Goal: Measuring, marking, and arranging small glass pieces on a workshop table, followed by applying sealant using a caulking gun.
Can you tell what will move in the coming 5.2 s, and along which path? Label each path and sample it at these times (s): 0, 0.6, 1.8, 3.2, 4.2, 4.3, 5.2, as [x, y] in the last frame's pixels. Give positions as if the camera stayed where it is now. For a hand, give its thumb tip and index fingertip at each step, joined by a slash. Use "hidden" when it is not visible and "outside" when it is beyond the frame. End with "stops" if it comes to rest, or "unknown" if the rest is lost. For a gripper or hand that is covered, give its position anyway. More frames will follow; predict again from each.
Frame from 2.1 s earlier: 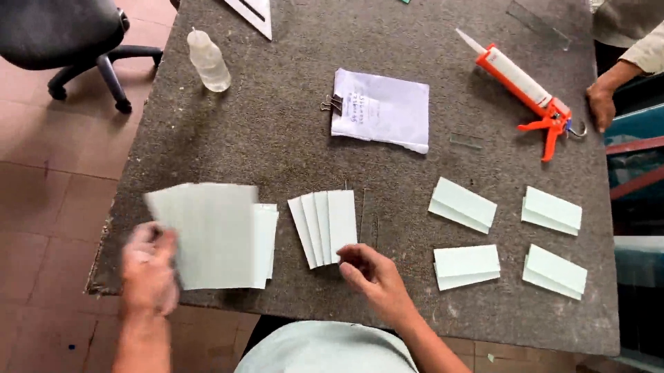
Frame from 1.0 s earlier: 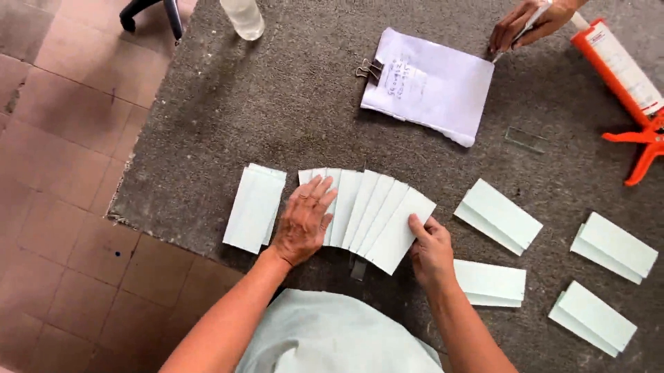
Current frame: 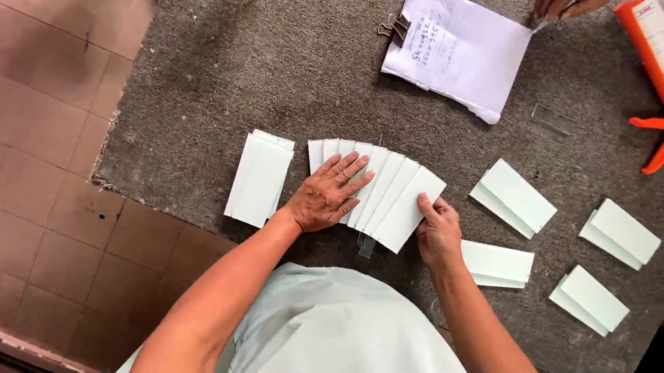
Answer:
right hand: [424, 199]/[420, 199] [423, 194]/[418, 194] [422, 193]/[416, 192] [420, 196]/[415, 198] [407, 222]/[420, 217] [409, 226]/[422, 220] [429, 233]/[431, 239]

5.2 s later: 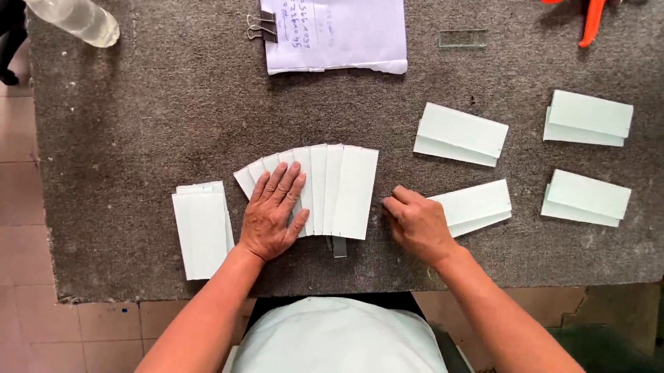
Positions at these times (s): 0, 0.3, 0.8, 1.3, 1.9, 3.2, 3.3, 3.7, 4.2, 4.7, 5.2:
small clear glass strip: [387, 210] [377, 209] [376, 207] [382, 213] [381, 213] hidden hidden [374, 218] stops
left hand: [308, 210]/[304, 173] [309, 211]/[305, 174] [308, 210]/[304, 173] [307, 211]/[304, 173] [307, 212]/[304, 174] [305, 210]/[290, 174] [301, 206]/[284, 172] [296, 210]/[280, 178] [300, 223]/[291, 185] stops
right hand: [388, 208]/[392, 212] [380, 212]/[382, 216] [375, 208]/[377, 200] [379, 216]/[383, 197] [378, 218]/[383, 192] unknown

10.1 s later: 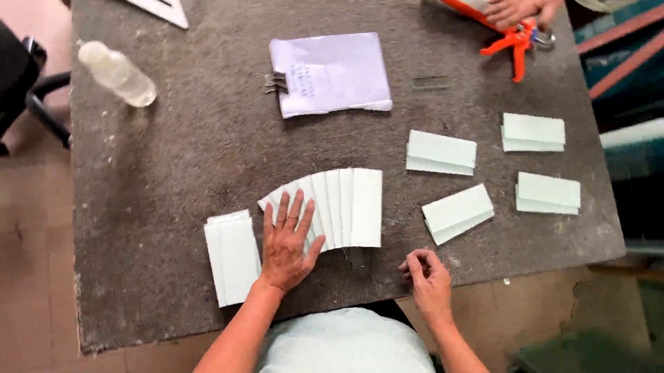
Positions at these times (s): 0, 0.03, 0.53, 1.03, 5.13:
left hand: [323, 235]/[312, 201] [324, 235]/[314, 200] [332, 236]/[329, 198] [278, 286]/[247, 266] unknown
right hand: [411, 256]/[407, 262] [410, 259]/[407, 264] [408, 264]/[407, 268] [416, 271]/[415, 275] [435, 344]/[432, 340]

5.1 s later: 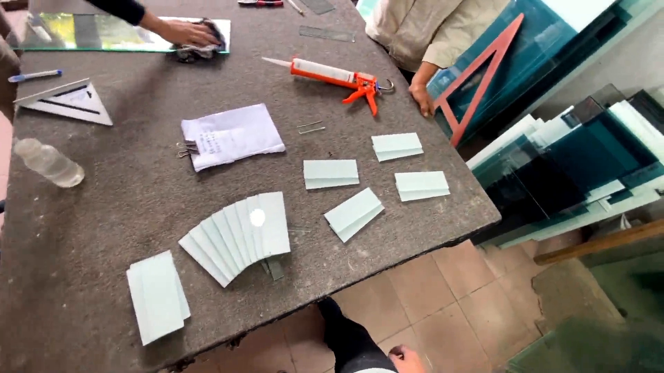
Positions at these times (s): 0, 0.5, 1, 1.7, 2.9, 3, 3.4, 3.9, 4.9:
right hand: [390, 354]/[388, 353] [428, 283]/[422, 284] [483, 207]/[489, 207] [389, 198]/[386, 201] [383, 198]/[384, 203] [383, 198]/[384, 202] [382, 199]/[384, 203] [381, 198]/[383, 203] [381, 172]/[379, 172]

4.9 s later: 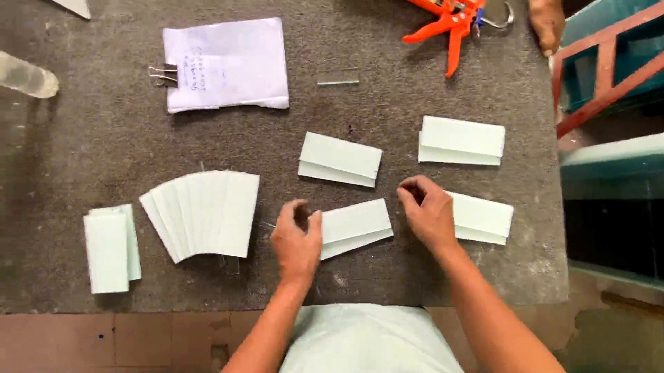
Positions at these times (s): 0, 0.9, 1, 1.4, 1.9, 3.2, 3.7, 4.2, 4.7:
left hand: [318, 213]/[305, 203] [322, 165]/[295, 166] [322, 165]/[295, 167] [326, 166]/[295, 164] [351, 181]/[327, 163] [433, 208]/[424, 200] [431, 208]/[424, 202] [433, 208]/[425, 201] [429, 202]/[423, 196]
right hand: [401, 190]/[400, 187] [377, 166]/[384, 151] [376, 166]/[384, 150] [377, 164]/[383, 147] [393, 214]/[391, 205] [514, 231]/[510, 232] stops

